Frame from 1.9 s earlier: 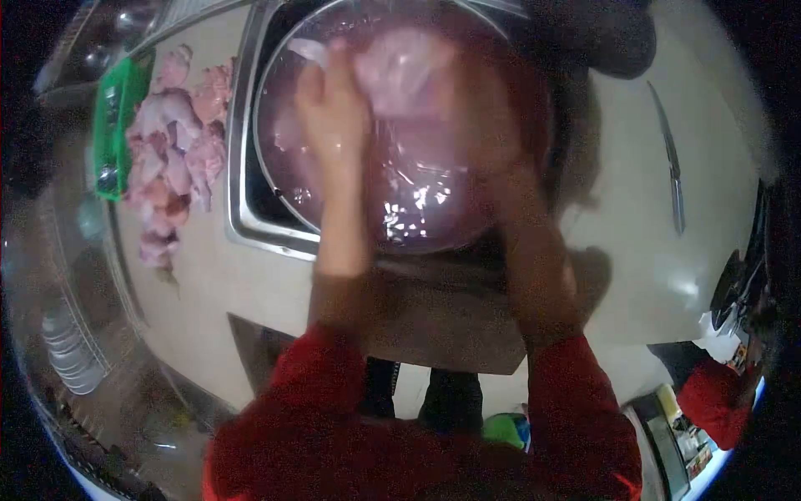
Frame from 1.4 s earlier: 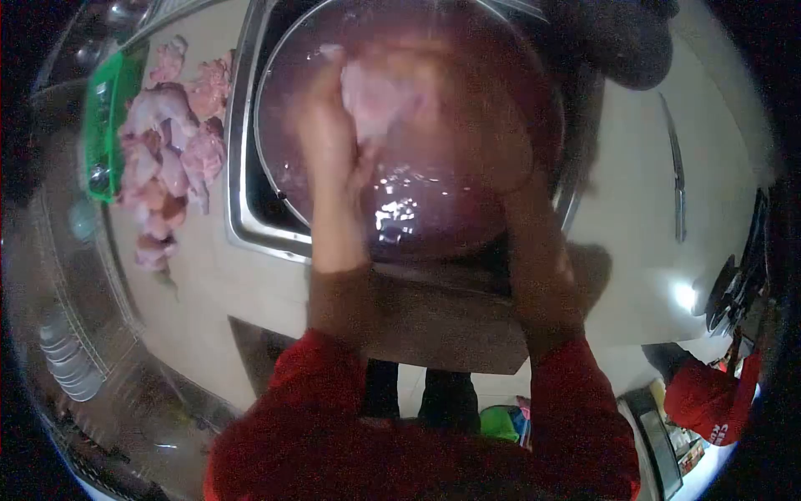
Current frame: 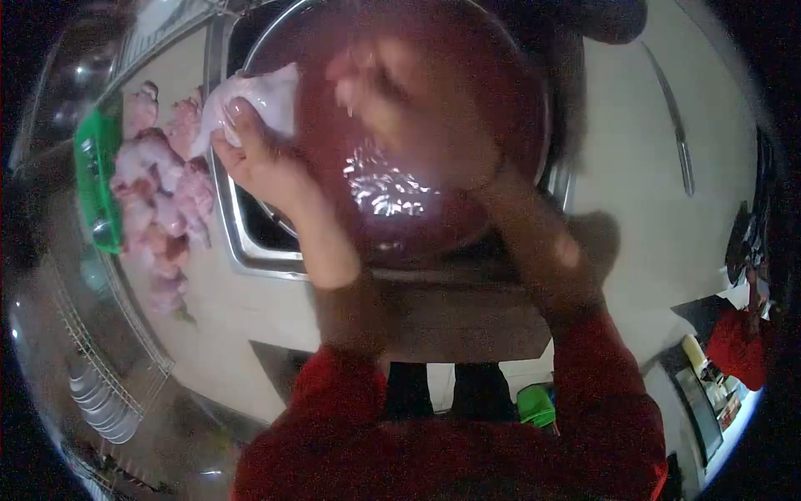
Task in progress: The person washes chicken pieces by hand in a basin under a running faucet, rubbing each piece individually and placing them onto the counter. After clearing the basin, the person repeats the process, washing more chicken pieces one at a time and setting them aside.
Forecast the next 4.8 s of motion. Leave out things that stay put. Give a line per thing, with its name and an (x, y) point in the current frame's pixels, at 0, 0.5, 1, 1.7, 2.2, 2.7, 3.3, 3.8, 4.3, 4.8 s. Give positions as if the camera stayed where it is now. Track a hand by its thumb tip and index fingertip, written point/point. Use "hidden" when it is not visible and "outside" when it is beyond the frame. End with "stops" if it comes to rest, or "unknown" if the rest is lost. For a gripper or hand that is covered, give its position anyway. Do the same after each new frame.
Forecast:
raw chicken leg quarter: (257, 103) (286, 88) (372, 63) (440, 28) (395, 41) (352, 58) (382, 76) (381, 61) (401, 147) (392, 131)
left hand: (232, 102)/(236, 101) (274, 89)/(265, 94) (369, 95)/(346, 68) (370, 82)/(373, 79) (353, 111)/(353, 96) (373, 90)/(368, 73) (340, 83)/(323, 62) (362, 79)/(364, 58) (414, 79)/(411, 51) (423, 79)/(422, 50)
right hand: (354, 86)/(347, 78) (368, 97)/(362, 78) (413, 100)/(413, 34) (465, 48)/(468, 14) (410, 94)/(407, 70) (331, 110)/(329, 95) (408, 76)/(398, 60) (386, 96)/(377, 56) (410, 96)/(405, 67) (373, 65)/(370, 47)

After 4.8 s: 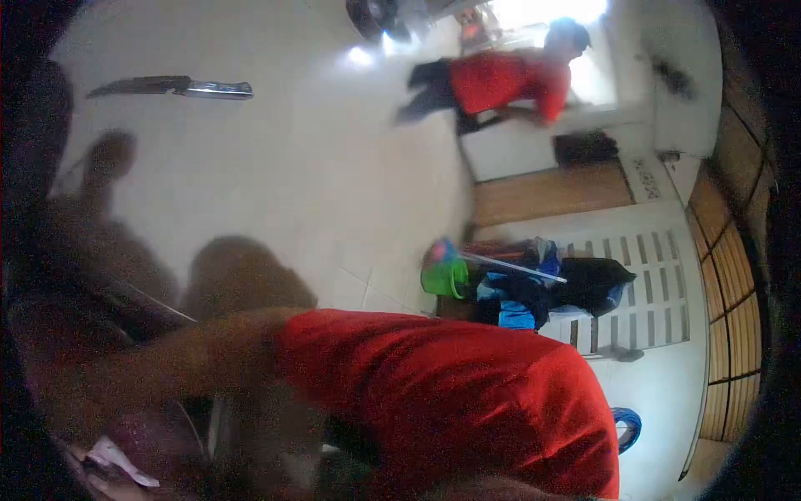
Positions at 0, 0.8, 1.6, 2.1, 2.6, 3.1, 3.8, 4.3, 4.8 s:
raw chicken leg quarter: (110, 456) hidden (82, 443) (78, 443) (88, 458) hidden hidden hidden (66, 430)

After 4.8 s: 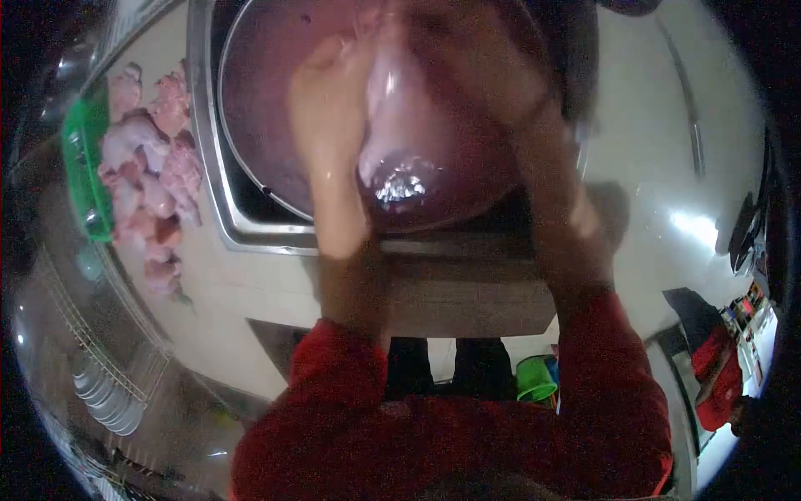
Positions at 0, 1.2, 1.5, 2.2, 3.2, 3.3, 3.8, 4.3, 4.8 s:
raw chicken leg quarter: (398, 98) (375, 89) (351, 90) (332, 100) (351, 101) (357, 110) (392, 127) (372, 92) (366, 63)
left hand: (362, 42)/(365, 53) (331, 68)/(340, 63) (297, 72)/(310, 64) (248, 112)/(274, 68) (332, 89)/(333, 69) (339, 85)/(343, 67) (359, 82)/(365, 75) (334, 80)/(342, 65) (362, 78)/(370, 61)
right hand: (397, 23)/(394, 12) (400, 45)/(387, 33) (468, 4)/outside (483, 1)/outside (400, 64)/(399, 42) (384, 80)/(385, 64) (389, 78)/(395, 63) (414, 37)/(417, 42) (374, 76)/(395, 70)

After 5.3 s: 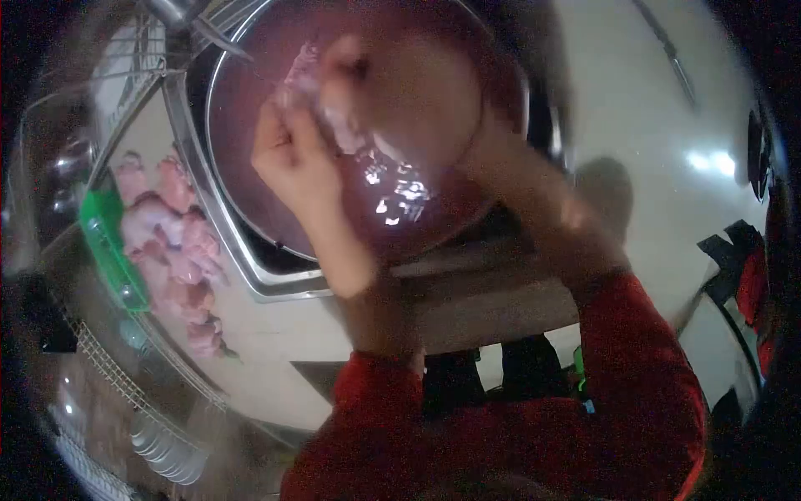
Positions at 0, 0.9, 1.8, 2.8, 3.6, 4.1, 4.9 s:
raw chicken leg quarter: (323, 103) (339, 126) (316, 89) (336, 127) (342, 152) (267, 131) (356, 55)
left hand: (297, 93)/(308, 87) (300, 94)/(312, 96) (246, 104)/(284, 84) (284, 115)/(292, 105) (290, 106)/(291, 95) (222, 131)/(237, 120) (334, 100)/(340, 94)
right hand: (344, 102)/(339, 84) (338, 107)/(337, 90) (326, 44)/(333, 25) (327, 96)/(322, 78) (310, 117)/(303, 102) (323, 58)/(314, 34) outside

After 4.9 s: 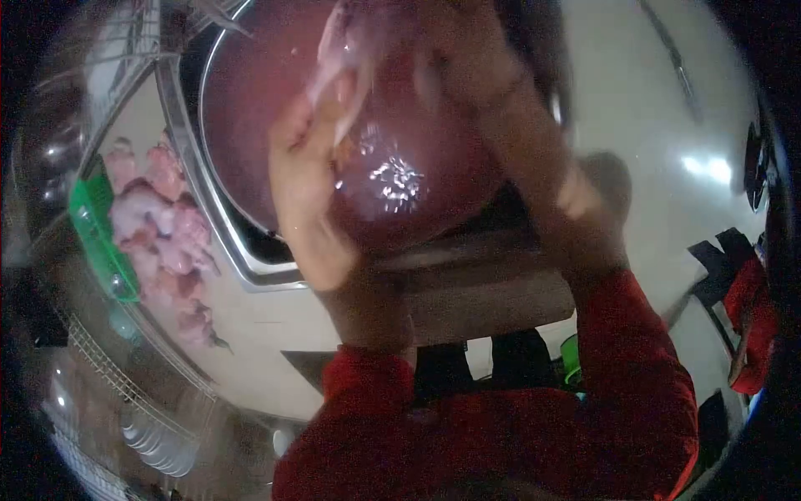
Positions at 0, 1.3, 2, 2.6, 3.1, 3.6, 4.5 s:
raw chicken leg quarter: (360, 44) (272, 73) (330, 80) (328, 80) (291, 88) (339, 18) (291, 86)
left hand: (336, 89)/(341, 83) (229, 102)/(256, 72) (317, 84)/(306, 69) (325, 97)/(309, 61) (239, 103)/(274, 88) (321, 89)/(318, 84) (263, 84)/(274, 78)
right hand: outside (323, 104)/(309, 70) (337, 71)/(328, 47) (312, 62)/(315, 42) (300, 88)/(303, 83) outside (331, 65)/(307, 53)

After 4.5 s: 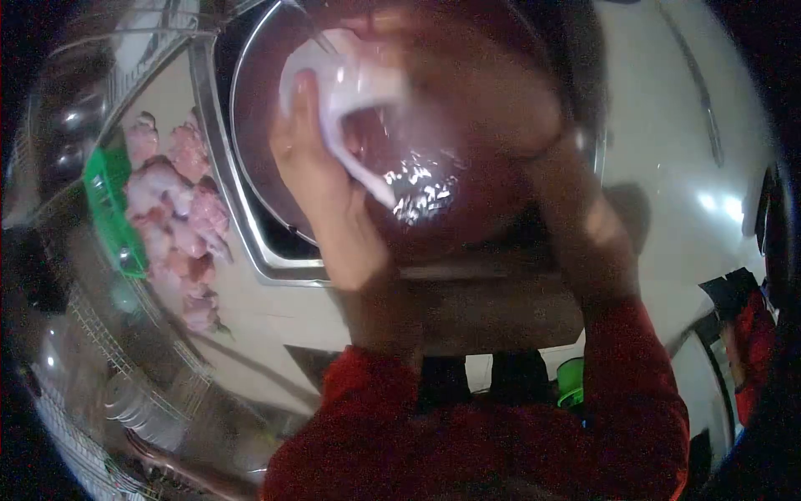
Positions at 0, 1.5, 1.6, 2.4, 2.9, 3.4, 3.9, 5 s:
raw chicken leg quarter: (335, 81) (287, 98) (287, 96) (345, 53) (308, 72) (266, 110) (310, 95) (331, 84)
left hand: (306, 76)/(317, 71) (229, 121)/(271, 66) (230, 118)/(276, 67) (335, 78)/(336, 59) (302, 71)/(331, 48) (286, 83)/(279, 67) (332, 73)/(319, 55) (306, 76)/(333, 73)
right hand: (382, 67)/(356, 50) (386, 46)/(368, 32) (377, 45)/(362, 28) (434, 8)/outside (403, 48)/(382, 10) (419, 33)/(396, 9) (364, 84)/(359, 44) (377, 96)/(372, 52)

